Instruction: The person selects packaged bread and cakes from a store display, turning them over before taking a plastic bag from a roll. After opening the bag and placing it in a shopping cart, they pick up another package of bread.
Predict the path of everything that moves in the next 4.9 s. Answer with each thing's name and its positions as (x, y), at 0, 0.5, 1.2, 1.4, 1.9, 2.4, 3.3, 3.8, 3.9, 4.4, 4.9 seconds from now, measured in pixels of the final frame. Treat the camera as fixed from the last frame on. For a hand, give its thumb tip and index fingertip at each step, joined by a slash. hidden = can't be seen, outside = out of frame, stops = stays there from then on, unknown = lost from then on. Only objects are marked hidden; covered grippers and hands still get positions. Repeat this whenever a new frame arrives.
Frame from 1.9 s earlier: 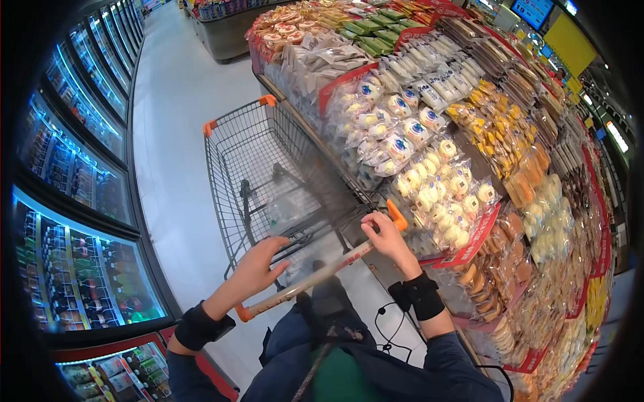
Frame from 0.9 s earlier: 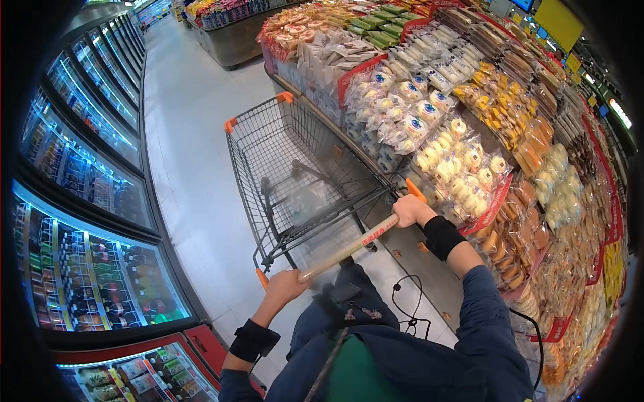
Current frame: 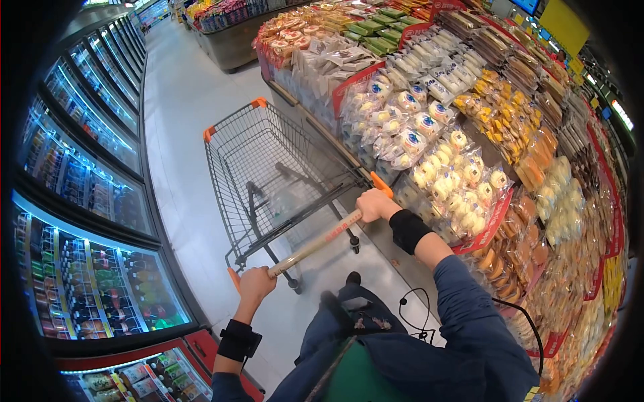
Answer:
wire shopping cart with orange corners: (277, 181) (271, 173) (267, 176) (270, 176) (274, 167) stops
white bread packet with blue label: (395, 77) (395, 77) (395, 77) (395, 77) (395, 77) (395, 77) (395, 77) (395, 70) (396, 70) (402, 64) (433, 125)
left hand: (273, 274)/(266, 276) (268, 253)/(262, 256) (284, 251)/(268, 243) (308, 226)/(299, 213) (349, 214)/(351, 204) (354, 230)/(356, 222) (396, 91)/(394, 87) (409, 65)/(405, 71) (408, 64)/(406, 69) (411, 60)/(409, 67) (439, 128)/(437, 133)
right hand: (366, 215)/(367, 210) (357, 193)/(356, 190) (354, 195)/(350, 184) (371, 198)/(370, 187) (432, 225)/(427, 221) (426, 250)/(420, 247) (478, 183)/(473, 181) (473, 178)/(468, 175) (473, 178)/(468, 175) (473, 173)/(467, 172) (444, 131)/(446, 130)

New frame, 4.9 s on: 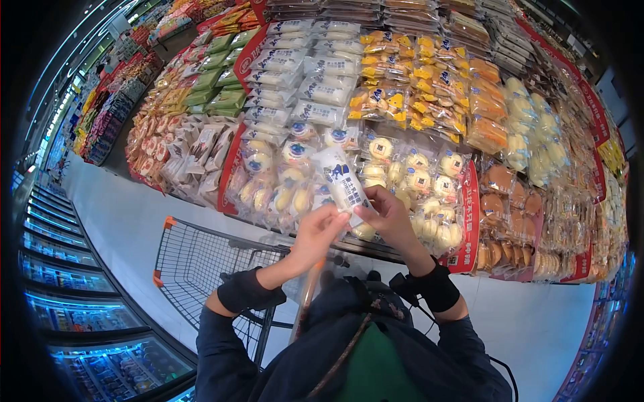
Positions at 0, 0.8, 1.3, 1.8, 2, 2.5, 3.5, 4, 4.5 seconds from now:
white bread packet with blue label: (340, 181) (357, 200) (361, 203) (293, 55) (297, 50) (292, 47) stops
left hand: (347, 216)/(349, 219) (329, 206)/(319, 175) (350, 216)/(358, 187) (325, 64)/(327, 47) (331, 60)/(333, 44) (336, 58)/(341, 44) (399, 141)/(417, 98) (383, 209)/(383, 181) (352, 264)/(340, 236)
right hand: (357, 209)/(358, 199) (383, 198)/(383, 193) (385, 195)/(380, 194) (419, 218)/(412, 218) (429, 220)/(422, 220) (428, 218)/(420, 221) (465, 225)/(458, 226) (466, 237)/(460, 238) (449, 246)/(443, 247)

